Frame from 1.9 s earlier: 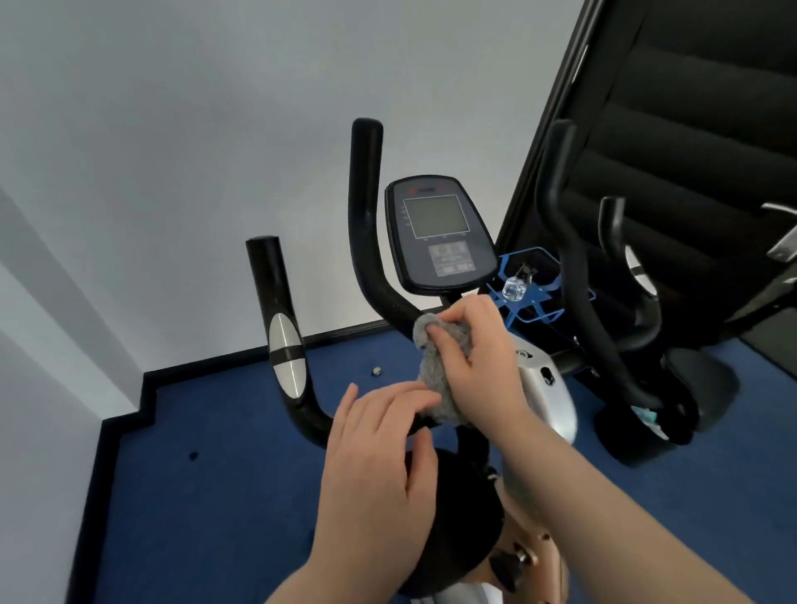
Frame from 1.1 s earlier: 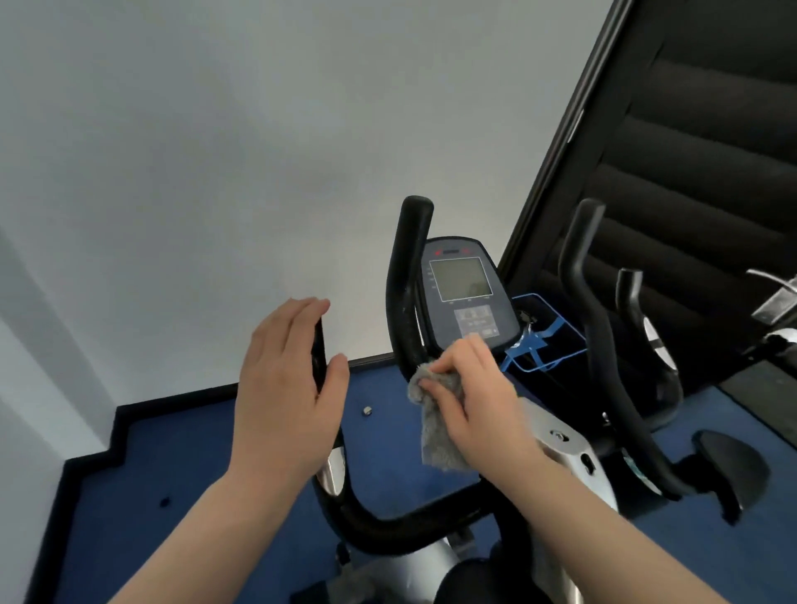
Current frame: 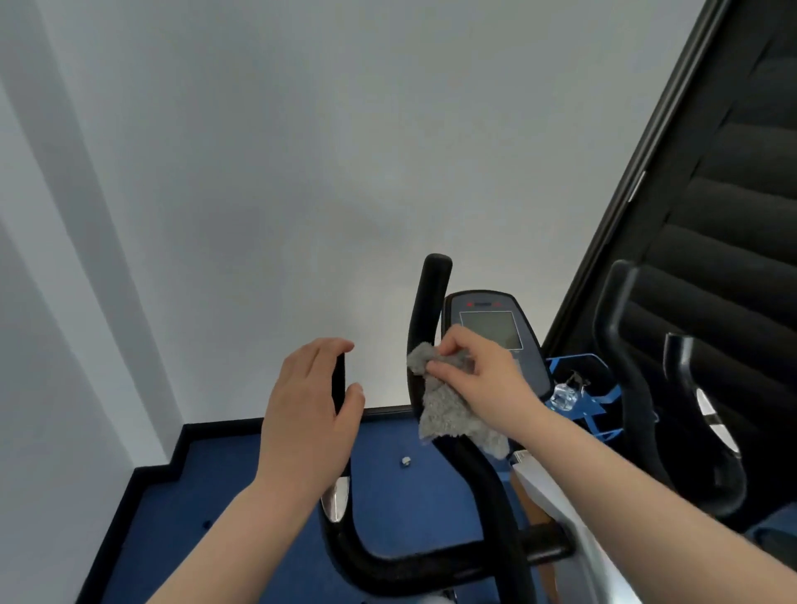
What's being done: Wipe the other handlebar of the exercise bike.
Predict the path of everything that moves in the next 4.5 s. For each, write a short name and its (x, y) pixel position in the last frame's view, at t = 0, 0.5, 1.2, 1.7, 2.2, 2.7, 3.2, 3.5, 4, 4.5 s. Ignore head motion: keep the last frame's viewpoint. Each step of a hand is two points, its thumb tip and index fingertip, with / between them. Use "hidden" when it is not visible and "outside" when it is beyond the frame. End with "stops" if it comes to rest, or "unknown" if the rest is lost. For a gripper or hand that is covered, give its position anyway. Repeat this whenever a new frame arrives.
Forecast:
gray cleaning cloth: (448, 401) (447, 299) (464, 381) (406, 371) (443, 409) (431, 396) (450, 438) (501, 532) (591, 585) (531, 536)
left hand: (353, 384)/(356, 343) (350, 385)/(356, 344) (350, 383)/(355, 348) (346, 384)/(351, 346) (348, 389)/(352, 347) (350, 394)/(350, 348) (452, 538)/(461, 495) (463, 566)/(475, 551) outside/(469, 563) outside/(467, 582)
right hand: (427, 367)/(438, 368) (448, 271)/(460, 277) (447, 342)/(451, 341) (408, 364)/(399, 363) (429, 392)/(415, 386) (421, 368)/(432, 369) (442, 444)/(432, 431) (489, 536)/(479, 519) (566, 510)/(563, 511) (547, 500)/(530, 497)

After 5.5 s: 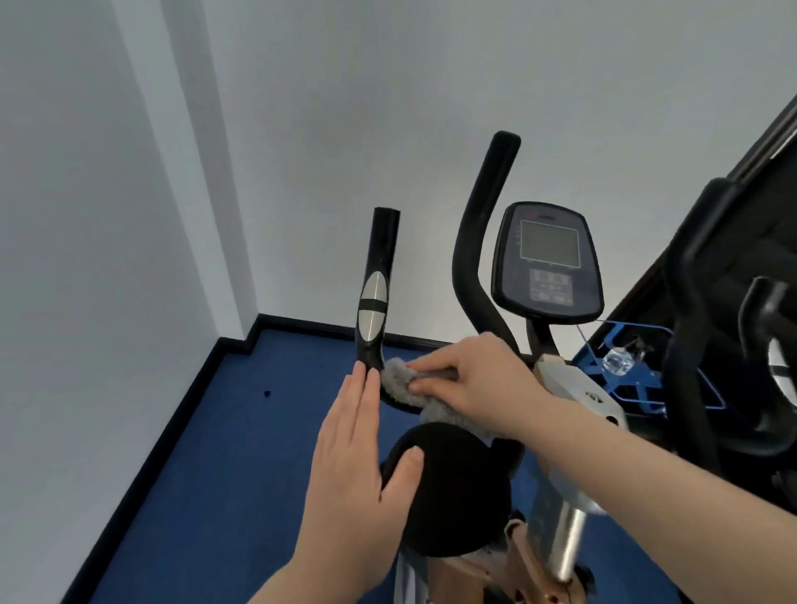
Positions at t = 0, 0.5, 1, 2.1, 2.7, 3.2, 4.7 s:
gray cleaning cloth: (417, 390) (405, 385) (388, 396) (368, 259) (364, 306) (355, 345) (370, 386)
left hand: (415, 445)/(374, 361) (425, 452)/(375, 358) (348, 321)/(349, 274) (360, 224)/(383, 193) (350, 217)/(377, 195) (372, 278)/(397, 245) (294, 369)/(316, 336)
right hand: (407, 380)/(399, 360) (383, 409)/(397, 385) (372, 357)/(398, 382) (380, 223)/(378, 227) (383, 264)/(379, 283) (366, 291)/(368, 323) (367, 347)/(375, 367)

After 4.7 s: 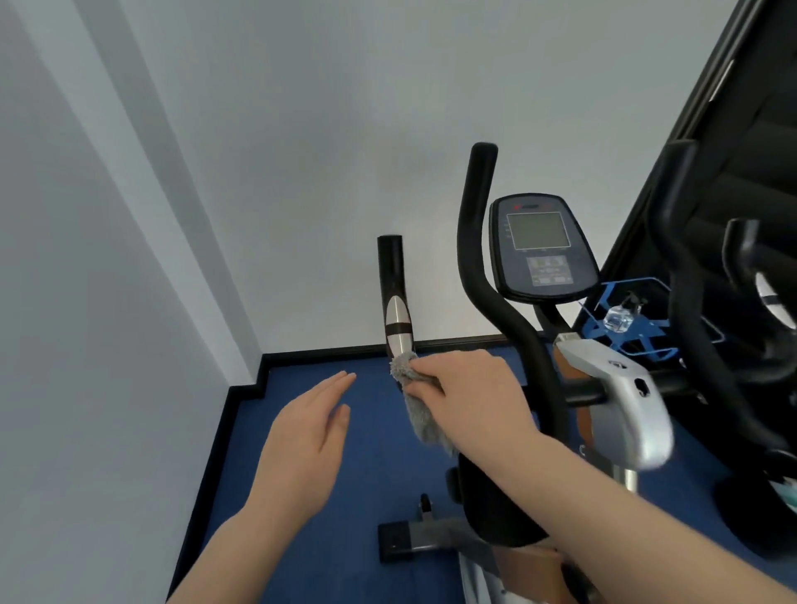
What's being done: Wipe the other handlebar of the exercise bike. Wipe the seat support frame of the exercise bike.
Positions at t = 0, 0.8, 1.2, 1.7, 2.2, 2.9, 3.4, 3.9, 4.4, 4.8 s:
gray cleaning cloth: (420, 405) outside hidden hidden hidden hidden hidden hidden outside outside
left hand: (343, 406)/(354, 370) outside/(339, 581) outside unknown
right hand: (409, 370)/(419, 386) outside unknown

